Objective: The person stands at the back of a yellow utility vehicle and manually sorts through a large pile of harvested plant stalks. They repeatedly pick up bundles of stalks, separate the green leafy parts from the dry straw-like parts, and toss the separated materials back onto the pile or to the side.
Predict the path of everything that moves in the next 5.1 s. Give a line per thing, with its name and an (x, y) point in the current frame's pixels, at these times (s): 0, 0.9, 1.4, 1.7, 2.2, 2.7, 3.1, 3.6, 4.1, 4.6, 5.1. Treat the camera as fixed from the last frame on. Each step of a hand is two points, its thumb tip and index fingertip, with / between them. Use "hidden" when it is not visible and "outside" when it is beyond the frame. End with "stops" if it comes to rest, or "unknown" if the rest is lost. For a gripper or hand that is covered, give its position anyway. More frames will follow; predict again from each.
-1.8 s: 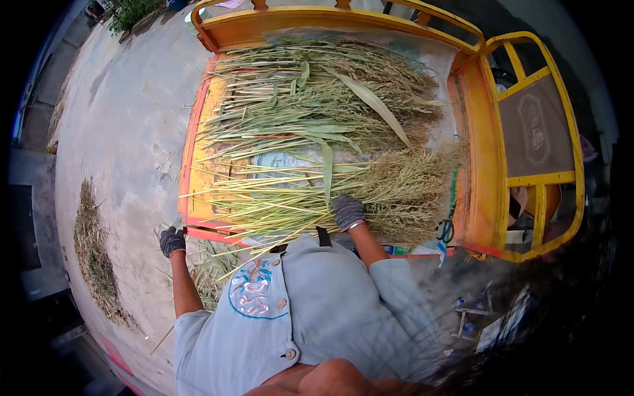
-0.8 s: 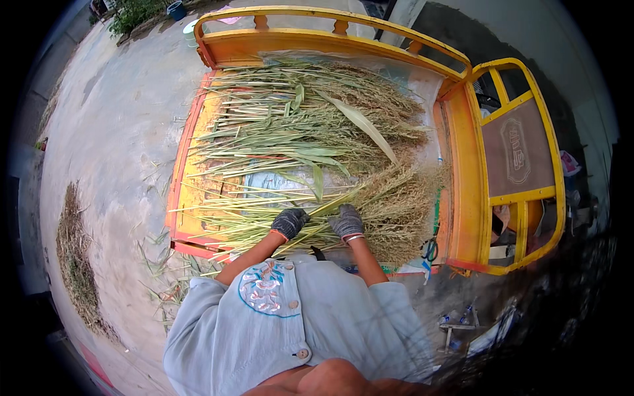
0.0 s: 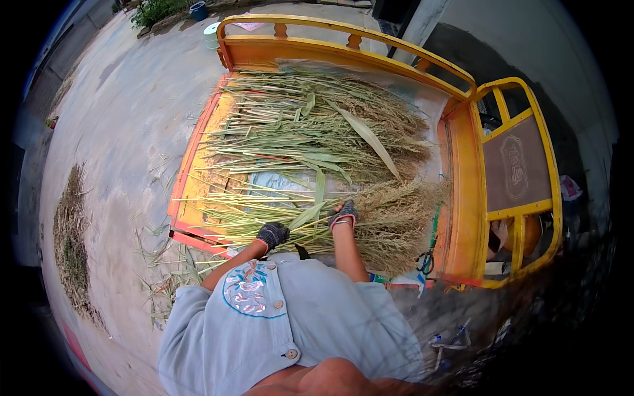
sorghum stalk with seed head: (322, 220) (343, 240) hidden hidden hidden hidden hidden hidden hidden hidden hidden
bunch of leafy sorghum stalks: hidden hidden (298, 162) (296, 168) (300, 148) (319, 196) (325, 198) (327, 207) (339, 212) (337, 189) (340, 216)
left hand: (287, 236)/(284, 237) (191, 208)/(186, 204) (279, 160)/(280, 156) (282, 166)/(284, 160) (280, 144)/(278, 141) (274, 204)/(269, 201) (276, 215)/(269, 212) (284, 226)/(283, 227) (294, 235)/(289, 234) (289, 221)/(291, 221) (292, 233)/(286, 224)
right hand: (350, 200)/(343, 203) (378, 206)/(381, 222) (379, 225)/(374, 239) (368, 223)/(373, 227) (347, 218)/(354, 219) (377, 199)/(363, 196) (379, 202)/(365, 199) (372, 198)/(366, 196) (380, 190)/(375, 194) (393, 178)/(388, 180) (391, 192)/(384, 192)

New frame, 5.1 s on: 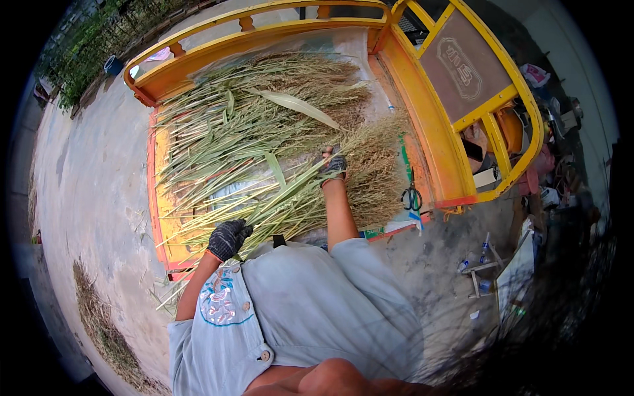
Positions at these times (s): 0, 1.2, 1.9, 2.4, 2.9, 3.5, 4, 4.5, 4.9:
bunch of leafy sorghum stalks: (292, 193) (283, 192) (273, 196) (290, 202) (280, 211) (281, 178) (283, 192) (294, 188) (284, 208)
left hand: (251, 230)/(245, 224) (242, 240)/(238, 236) (235, 246)/(231, 246) (243, 249)/(235, 242) (178, 269)/(179, 273) (250, 213)/(240, 209) (247, 222)/(238, 213) (179, 266)/(179, 269) (189, 234)/(195, 236)
right hand: (337, 147)/(329, 150) (337, 141)/(329, 144) (320, 145)/(314, 146) (335, 161)/(328, 160) (360, 160)/(352, 159) (355, 152)/(346, 149) (362, 151)/(354, 149) (382, 149)/(375, 146) (327, 146)/(318, 145)

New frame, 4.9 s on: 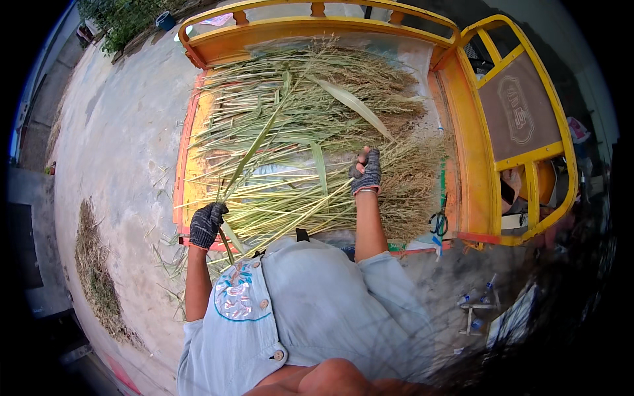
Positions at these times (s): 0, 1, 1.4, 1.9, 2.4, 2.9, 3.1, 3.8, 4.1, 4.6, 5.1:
bunch of leafy sorghum stalks: (322, 203) (334, 193) (312, 177) (325, 182) (319, 196) (326, 208) (336, 209) hidden hidden hidden hidden
bunch of leafy sorghum stalks: hidden hidden hidden hidden hidden hidden hidden (288, 127) (289, 130) (316, 169) (316, 177)
left hand: (218, 207)/(223, 210) (207, 210)/(212, 211) (292, 190)/(290, 191) (298, 203)/(297, 207) (223, 246)/(223, 247) (173, 267)/(168, 272) (226, 196)/(222, 196) (267, 135)/(265, 130) (264, 147)/(260, 143) (286, 199)/(285, 203) (282, 213)/(280, 218)
right hand: (376, 152)/(368, 148) (402, 152)/(397, 153) (341, 145)/(338, 148) (360, 144)/(355, 144) (394, 156)/(388, 156) (382, 175)/(378, 177) (380, 176)/(382, 184) (372, 200)/(385, 194) (376, 191)/(395, 183) (322, 171)/(318, 172) (360, 176)/(352, 174)

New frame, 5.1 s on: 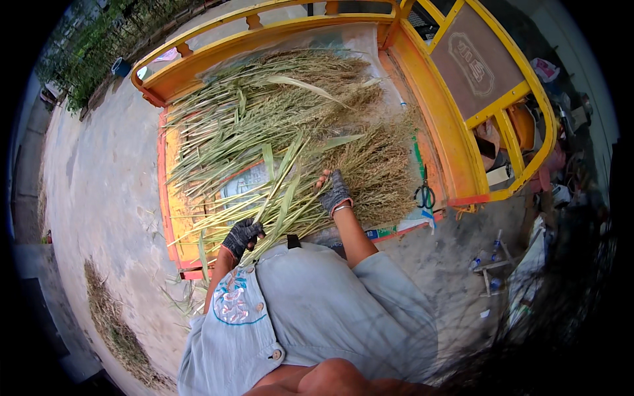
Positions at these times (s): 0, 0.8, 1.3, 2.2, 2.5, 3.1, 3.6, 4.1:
bunch of leafy sorghum stalks: (287, 183) (296, 197) (304, 201) (305, 198) (306, 201) (314, 207) (284, 203) (304, 201)
left hand: (262, 225)/(261, 231) (265, 230)/(263, 233) (272, 217)/(267, 207) (253, 253)/(246, 251) (194, 311)/(185, 304) (284, 226)/(278, 225) (251, 224)/(252, 223) (265, 223)/(263, 223)
right hand: (331, 172)/(324, 172) (339, 169)/(336, 172) (340, 166)/(338, 169) (358, 149)/(356, 153) (366, 143)/(364, 147) (361, 158)/(359, 162) (326, 159)/(327, 163) (350, 156)/(350, 163)

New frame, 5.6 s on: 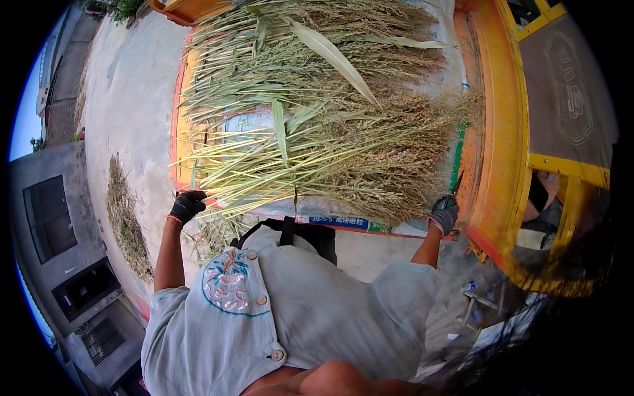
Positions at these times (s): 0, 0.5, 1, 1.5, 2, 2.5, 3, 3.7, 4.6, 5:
dark-handled scissors: (452, 198) (387, 223) (231, 215) (235, 222) (420, 230) (442, 208) (432, 221) stops
bunch of leafy sorghum stalks: (322, 163) (286, 168) (258, 184) (284, 177) (303, 160) (335, 149) (314, 166) (277, 175) (284, 186) (307, 180)
narrow green leaf: hidden hidden hidden hidden hidden hidden hidden (248, 189) (239, 165) (171, 216)
left hand: (206, 203)/(204, 197) (200, 199)/(202, 192) (217, 206)/(217, 202) (204, 208)/(206, 203) (236, 179)/(232, 171) (290, 167)/(288, 164) (269, 187)/(270, 178) (250, 194)/(246, 188) (231, 213)/(235, 218) (177, 242)/(176, 244)
right hand: (446, 206)/(457, 205) (391, 222)/(386, 214) (222, 225)/(235, 211) (232, 232)/(242, 220) (412, 230)/(423, 232) (432, 214)/(442, 211) (364, 139)/(358, 138) (338, 136)/(327, 133) (365, 128)/(355, 129) (390, 130)/(382, 147)

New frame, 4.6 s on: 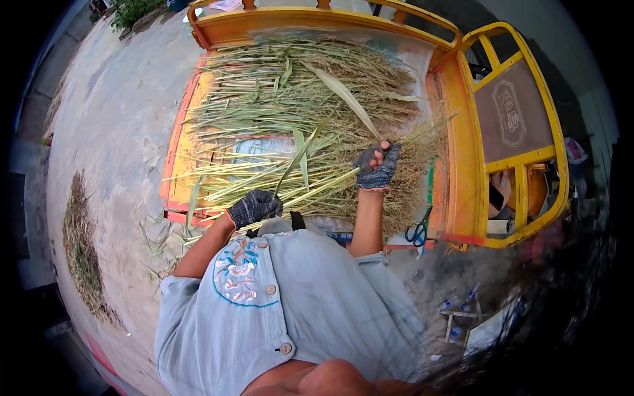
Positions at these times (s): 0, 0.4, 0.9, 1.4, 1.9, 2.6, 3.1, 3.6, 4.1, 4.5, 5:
bunch of leafy sorghum stalks: (332, 182) (331, 191) (324, 211) hidden hidden hidden hidden hidden hidden hidden hidden
narrow green leaf: (295, 161) (168, 225) hidden hidden hidden hidden hidden hidden hidden hidden hidden
bunch of leafy sorghum stalks: hidden hidden (293, 160) (296, 156) (306, 150) (316, 151) (319, 148) (329, 148) (328, 139) (320, 116) (325, 115)
left hand: (279, 204)/(279, 213) (173, 255)/(170, 258) (259, 181)/(252, 168) (270, 168)/(268, 164) (262, 174)/(258, 182) (261, 195)/(261, 202) (265, 189)/(264, 197) (273, 191)/(271, 202) (269, 197)/(266, 197) (279, 180)/(279, 177) (295, 166)/(293, 176)
right hand: (388, 146)/(385, 145) (398, 152)/(393, 163) (357, 188)/(348, 192) (355, 188)/(346, 190) (346, 165)/(341, 169) (341, 151)/(342, 150) (344, 155)/(346, 151) (333, 155)/(334, 159) (365, 149)/(363, 152) (332, 144)/(330, 147) (337, 145)/(335, 149)

